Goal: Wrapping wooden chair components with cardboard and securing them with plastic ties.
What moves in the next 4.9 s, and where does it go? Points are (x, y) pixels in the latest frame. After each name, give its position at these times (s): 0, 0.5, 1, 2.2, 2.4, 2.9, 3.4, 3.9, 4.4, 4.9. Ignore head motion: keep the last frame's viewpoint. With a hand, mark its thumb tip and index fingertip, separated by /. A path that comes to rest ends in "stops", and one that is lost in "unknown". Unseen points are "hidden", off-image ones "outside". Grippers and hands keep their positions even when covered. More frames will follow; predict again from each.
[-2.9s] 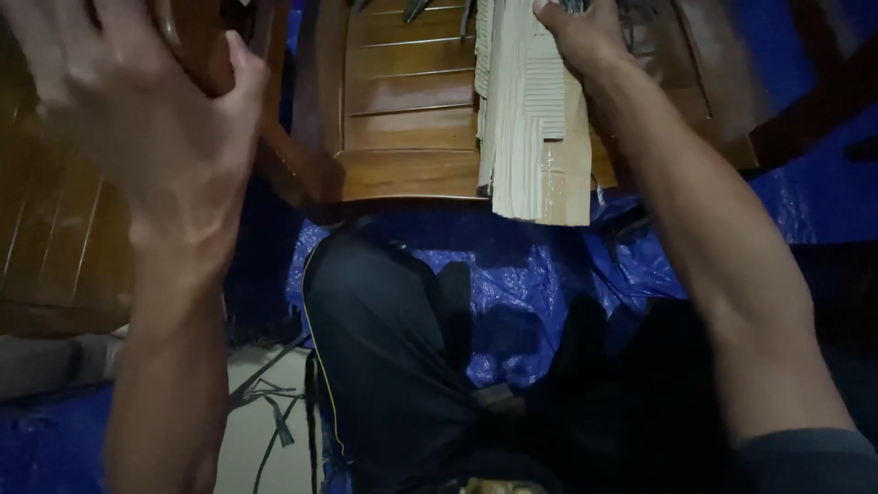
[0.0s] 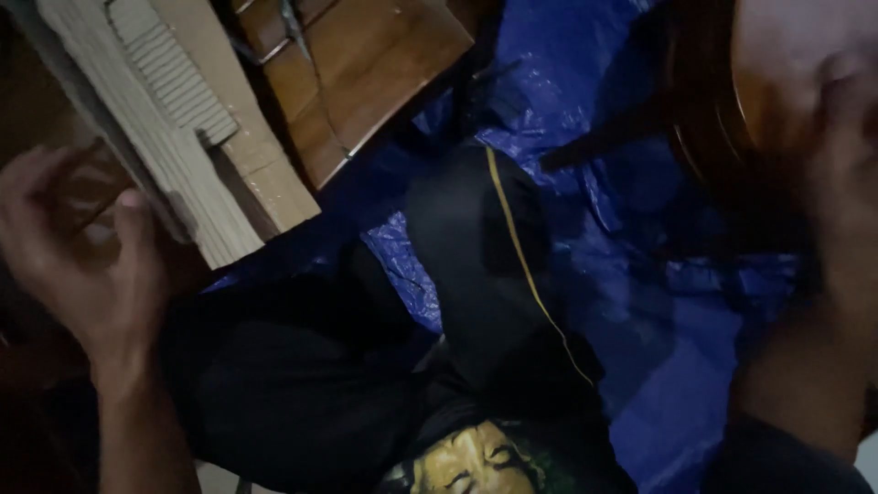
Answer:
carved wooden armchair: (261, 82) (261, 82) (261, 82) (39, 91) (42, 40) outside (126, 3) outside outside outside
left hand: (127, 196)/(67, 159) (94, 247)/(52, 230) (167, 297)/(155, 247) (543, 151)/(433, 152) (549, 129)/(442, 139) (543, 101)/(429, 114) (534, 101)/(458, 124) (510, 75)/(387, 74) (538, 78)/(416, 61) (519, 113)/(407, 71)

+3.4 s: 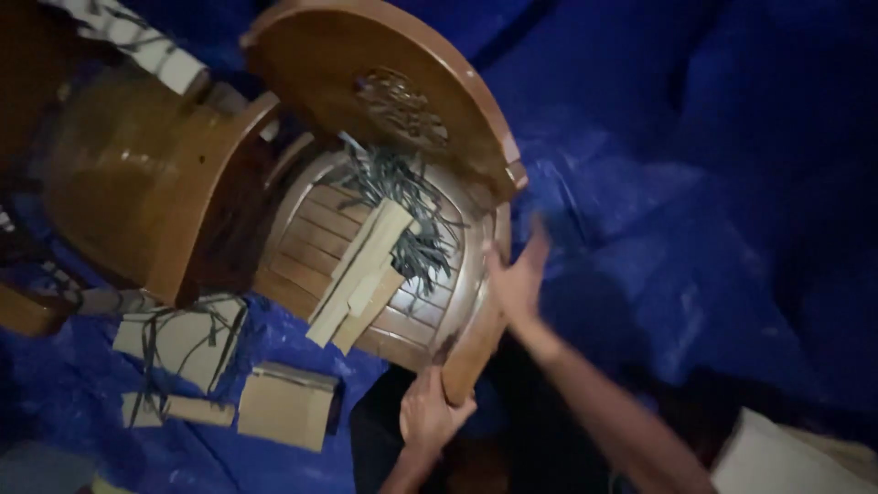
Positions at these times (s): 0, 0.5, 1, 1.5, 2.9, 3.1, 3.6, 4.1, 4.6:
carved wooden armchair: (377, 213) (385, 217) (391, 224) (414, 219) (471, 244) (484, 247) (494, 239) (500, 204) (507, 198)
left hand: (468, 390)/(441, 373) (464, 385)/(434, 347) (473, 388)/(446, 348) (460, 391)/(440, 349) (448, 412)/(442, 371) (457, 411)/(451, 365) (458, 405)/(457, 359) (461, 389)/(458, 341) (462, 401)/(460, 351)
right hand: (487, 245)/(526, 216) (495, 134)/(514, 120) (520, 153)/(540, 138) (552, 178)/(573, 171) (616, 284)/(635, 282) (644, 296)/(667, 290) (663, 275)/(687, 267) (661, 238)/(697, 232) (621, 260)/(690, 267)

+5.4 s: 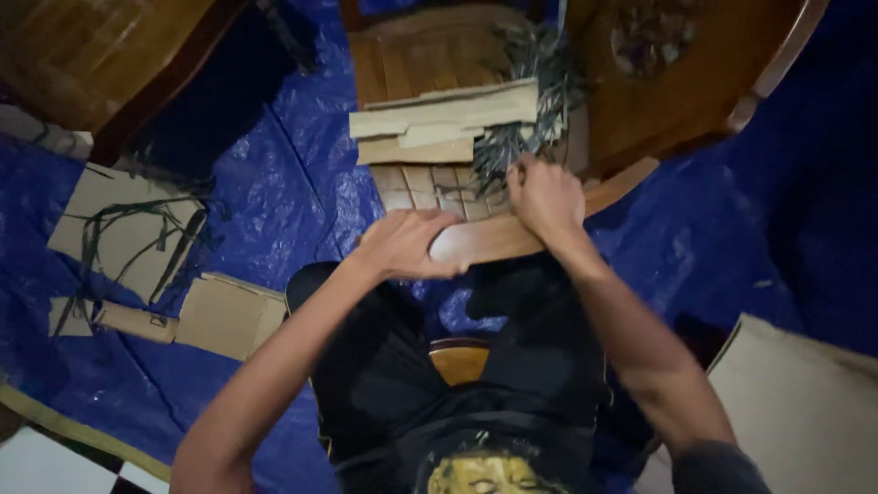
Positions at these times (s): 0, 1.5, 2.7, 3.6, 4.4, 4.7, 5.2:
carved wooden armchair: (528, 96) (535, 109) (540, 111) (511, 122) stops
stack of corrugated cardboard strips: (443, 113) (443, 88) (415, 70) stops
flat brown taped cardboard piece: (416, 151) (416, 151) (419, 129) (451, 180) (444, 207) (502, 182) (578, 175)
left hand: (457, 267)/(456, 223) (438, 108)/(439, 96) (437, 130)/(444, 122) (464, 201)/(463, 166) (435, 255)/(420, 171) (500, 239)/(469, 161) (558, 226)/(532, 160)
right hand: (510, 171)/(519, 171) (520, 161)/(533, 168) (517, 157)/(528, 166) (523, 186)/(506, 165) (525, 219)/(506, 196) (584, 191)/(568, 160) (620, 175)/(612, 186)

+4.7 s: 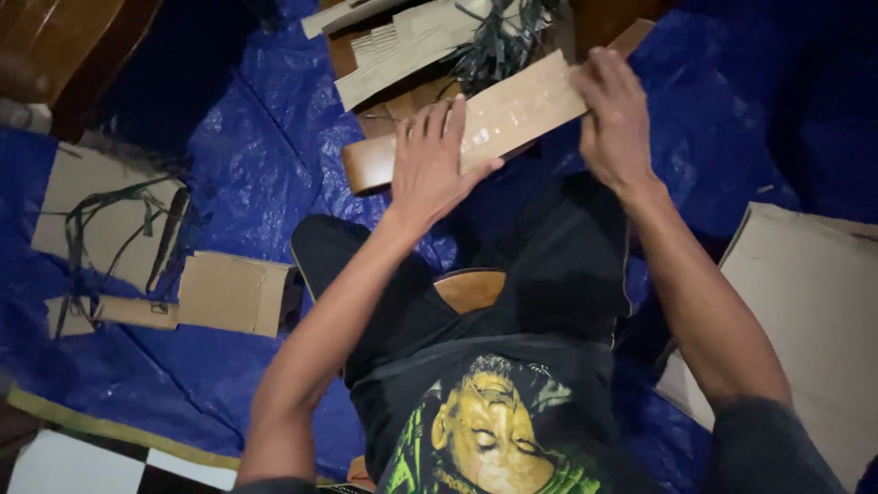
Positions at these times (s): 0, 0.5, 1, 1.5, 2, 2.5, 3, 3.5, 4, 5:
flat brown taped cardboard piece: (501, 117) (572, 102) (579, 106) (572, 92) (578, 94) (576, 96) (569, 109) (572, 107) (583, 94) (596, 92)
bundle of dark plastic ties: (501, 38) (501, 38) (501, 38) (501, 38) (501, 38) (501, 38) (501, 38) (501, 38) (507, 21) (528, 23)
left hand: (506, 176)/(465, 101) (561, 156)/(527, 92) (551, 109)/(540, 107) (578, 125)/(566, 71) (571, 136)/(574, 77) (564, 126)/(570, 73) (555, 147)/(558, 86) (569, 134)/(548, 110) (572, 134)/(552, 104) (580, 145)/(554, 122)
right hand: (582, 119)/(563, 88) (617, 100)/(610, 113) (635, 89)/(617, 86) (610, 90)/(602, 96) (611, 93)/(603, 101) (601, 68)/(603, 55) (587, 79)/(591, 73) (599, 71)/(597, 81) (520, 17)/(523, 16) (529, 18)/outside

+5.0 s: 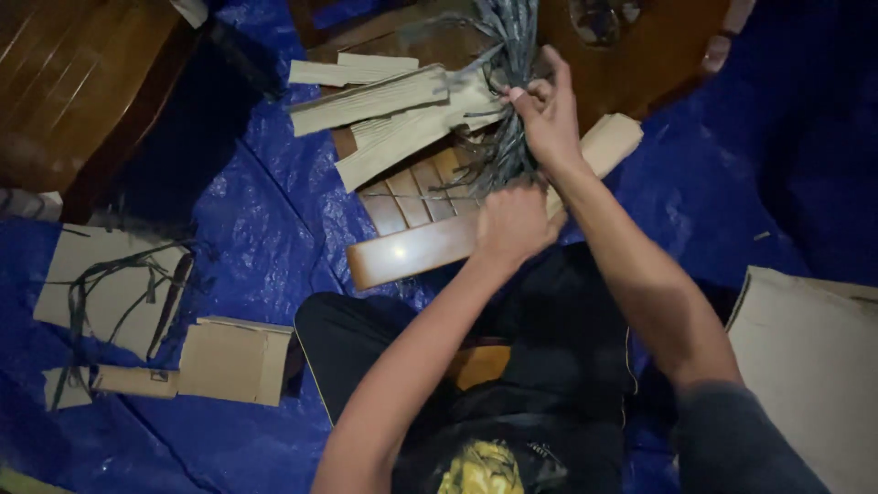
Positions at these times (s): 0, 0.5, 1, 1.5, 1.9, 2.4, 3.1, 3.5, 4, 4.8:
flat brown taped cardboard piece: (579, 167) (574, 183) (575, 177) (577, 179) (571, 171) (552, 201) stops
bundle of dark plastic ties: (512, 96) (494, 116) (500, 106) (497, 106) (493, 116) (500, 104) (495, 111) (490, 110) (495, 108) (500, 145)
single dark plastic tie: hidden hidden hidden hidden hidden hidden (447, 125) (446, 127) (409, 121) (539, 178)
left hand: (565, 217)/(539, 192) (557, 224)/(532, 190) (546, 223)/(524, 192) (549, 219)/(524, 194) (554, 214)/(527, 203) (530, 202)/(516, 176) (451, 133)/(451, 137) (462, 133)/(449, 131) (398, 108)/(430, 91) (512, 159)/(533, 151)
right hand: (513, 92)/(539, 50) (526, 141)/(540, 116) (520, 152)/(532, 125) (516, 150)/(533, 106) (521, 148)/(533, 119) (517, 149)/(534, 105) (519, 153)/(529, 117) (518, 154)/(525, 119) (524, 146)/(534, 127) (557, 175)/(552, 166)

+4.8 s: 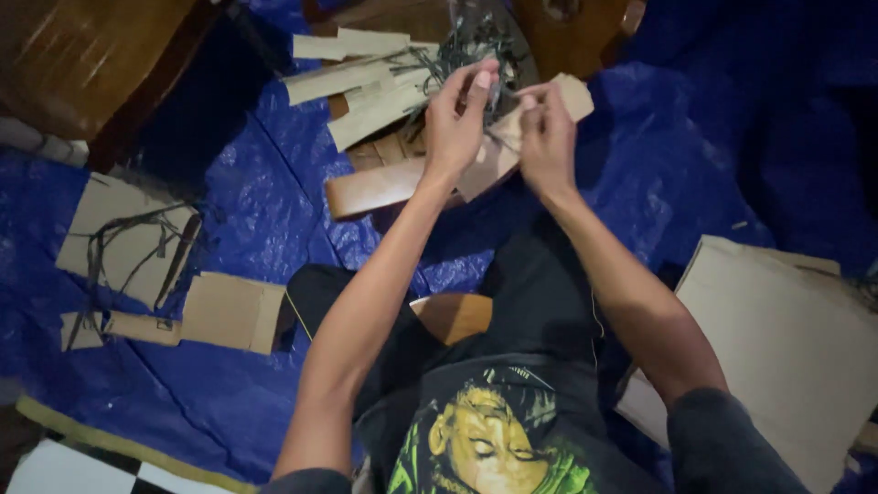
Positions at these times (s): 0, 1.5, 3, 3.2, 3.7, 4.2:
flat brown taped cardboard piece: (519, 134) (454, 143) (443, 149) stops
single dark plastic tie: (505, 103) (447, 136) (476, 223) (457, 222) (449, 203) (446, 197)
left hand: (478, 75)/(499, 74) (403, 146)/(378, 112) (436, 173)/(416, 127) (435, 177)/(421, 127) (436, 183)/(422, 134) (435, 185)/(420, 138)
right hand: (522, 102)/(518, 97) (457, 152)/(455, 133) (481, 214)/(477, 214) (458, 195)/(456, 194) (450, 172)/(451, 162) (449, 179)/(448, 171)

